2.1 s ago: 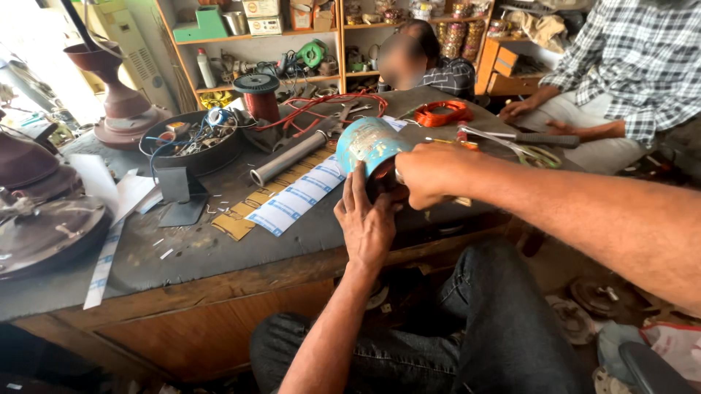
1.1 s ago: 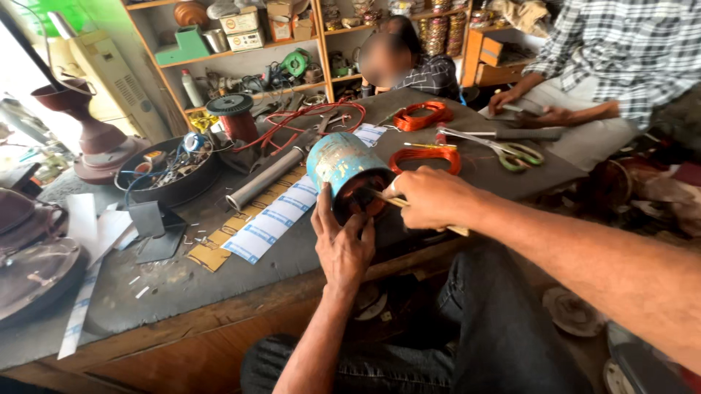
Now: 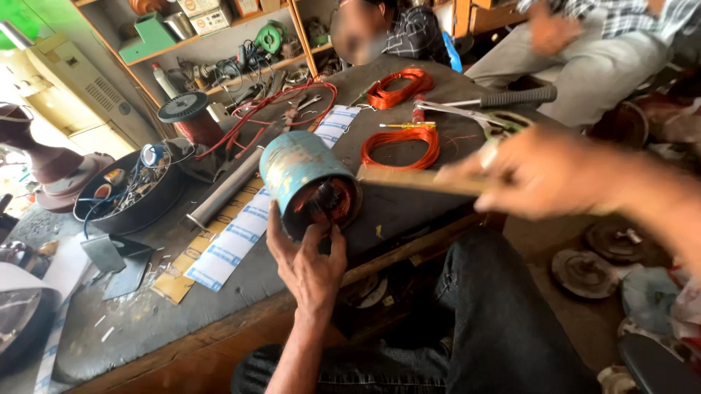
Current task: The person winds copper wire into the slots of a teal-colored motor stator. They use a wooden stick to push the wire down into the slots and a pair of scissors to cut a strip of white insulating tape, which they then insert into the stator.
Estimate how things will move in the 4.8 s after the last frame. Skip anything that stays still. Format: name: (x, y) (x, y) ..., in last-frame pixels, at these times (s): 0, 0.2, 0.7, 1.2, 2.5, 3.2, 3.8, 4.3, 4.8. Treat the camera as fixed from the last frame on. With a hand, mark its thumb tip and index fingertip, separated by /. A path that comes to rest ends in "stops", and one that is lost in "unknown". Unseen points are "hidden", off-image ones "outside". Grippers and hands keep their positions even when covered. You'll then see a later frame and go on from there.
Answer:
teal motor stator: (309, 184) (300, 189) (308, 186) (305, 188) (304, 183) (304, 180) (302, 187) (301, 184) (277, 180)
flat wooden stick: (466, 186) (491, 131) (410, 128) stops
left hand: (334, 229)/(323, 217) (332, 232)/(312, 210) (334, 229)/(324, 218) (333, 238)/(325, 225) (324, 240)/(322, 227) (322, 237)/(323, 222) (299, 220)/(264, 179) (284, 202)/(270, 154) (240, 196)/(253, 150)
right hand: (478, 204)/(445, 176) (481, 144)/(463, 116) (384, 196)/(387, 198) (347, 236)/(326, 215) (335, 233)/(323, 210) (334, 240)/(336, 223) (375, 203)/(365, 190) (364, 187)/(362, 180) (369, 179)/(372, 178)

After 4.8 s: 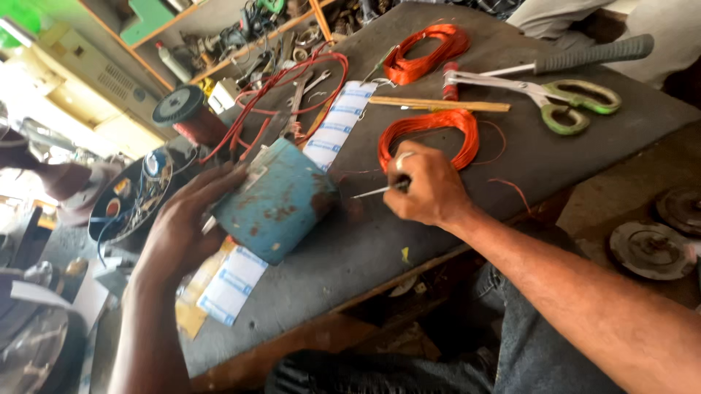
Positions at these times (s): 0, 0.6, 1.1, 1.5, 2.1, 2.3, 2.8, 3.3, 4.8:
teal motor stator: (276, 201) (286, 211) (288, 214) (278, 235) (280, 214) (273, 217) (271, 221) (273, 218) (278, 214)
black-handled screwdriver: (388, 188) (341, 208) (312, 324) (352, 173) (358, 186) stops
left hand: (233, 227)/(241, 169) (242, 215)/(210, 221) (221, 184)/(254, 187) (204, 218)/(219, 224) (222, 159)/(243, 175) (231, 197)/(246, 197) (237, 205)/(244, 198) (244, 211)/(250, 203) (254, 208)/(261, 201)
right hand: (391, 187)/(395, 185) (339, 204)/(344, 210) (316, 325)/(315, 314) (355, 178)/(353, 169) (354, 250)/(322, 223) (342, 256)/(316, 220) (333, 258)/(319, 225) (325, 270)/(333, 231) (325, 244)/(323, 230)

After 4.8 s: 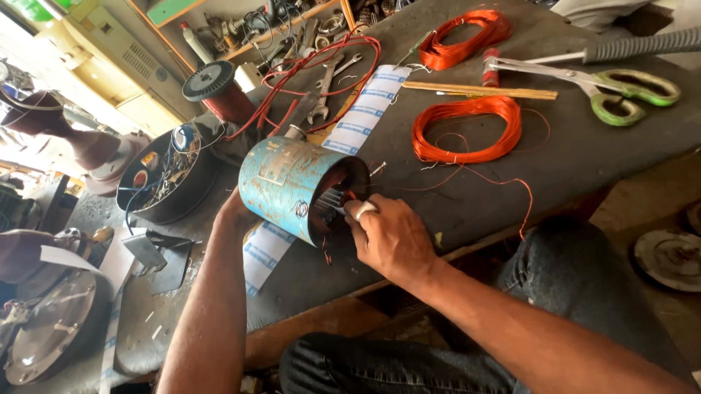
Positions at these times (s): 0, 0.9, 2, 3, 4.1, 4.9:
teal motor stator: (302, 190) (300, 193) (283, 200) (290, 197) (303, 188) (293, 202)
left hand: (277, 183)/(283, 177) (263, 184)/(266, 173) (246, 196)/(253, 187) (256, 187)/(264, 180) (264, 187)/(269, 176) (252, 193)/(262, 187)
right hand: (352, 223)/(351, 208) (353, 223)/(354, 212) (350, 212)/(352, 205) (346, 249)/(350, 211) (362, 229)/(361, 216) (354, 248)/(362, 215)

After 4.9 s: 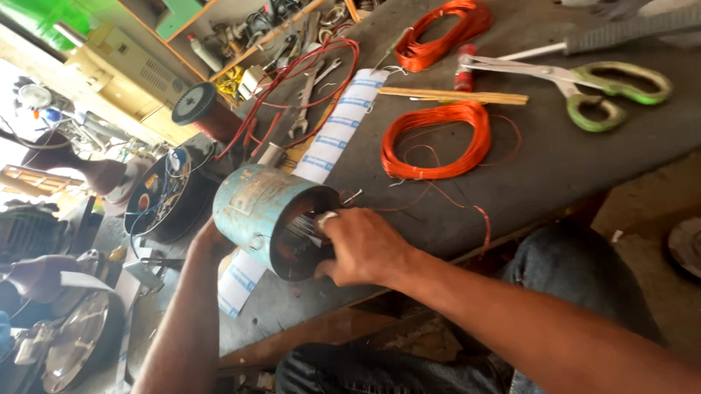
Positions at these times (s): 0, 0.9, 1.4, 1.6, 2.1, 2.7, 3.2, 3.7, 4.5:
left hand: (244, 209)/(254, 202) (245, 213)/(256, 202) (252, 215)/(259, 205) (260, 219)/(264, 206) (259, 210)/(266, 199) (257, 221)/(264, 204) (253, 217)/(259, 203) (244, 207)/(254, 197) (245, 210)/(254, 199)
right hand: (321, 272)/(328, 238) (316, 249)/(323, 229) (321, 245)/(325, 226) (322, 246)/(322, 235) (315, 246)/(319, 236) (327, 229)/(322, 220) (324, 232)/(320, 225) (321, 234)/(335, 232) (323, 238)/(318, 221)

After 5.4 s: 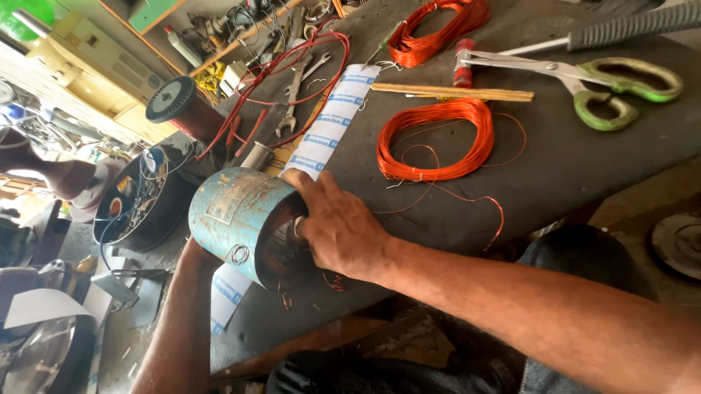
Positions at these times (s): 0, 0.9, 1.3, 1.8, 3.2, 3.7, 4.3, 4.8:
teal motor stator: (252, 225) (263, 230) (260, 226) (259, 223) (259, 230) (266, 232) (278, 214) (272, 218)
left hand: (232, 219)/(241, 204) (232, 212)/(244, 206) (250, 223)/(257, 210) (233, 218)/(244, 208) (171, 214)/(209, 225) (190, 191)/(218, 200) (243, 138)/(250, 164) (245, 145)/(252, 172)
right hand: (313, 241)/(307, 236) (317, 252)/(305, 237) (316, 261)/(313, 239) (351, 211)/(336, 204) (362, 186)/(344, 180) (368, 213)/(354, 204) (370, 214)/(363, 186) (359, 208)/(358, 199)

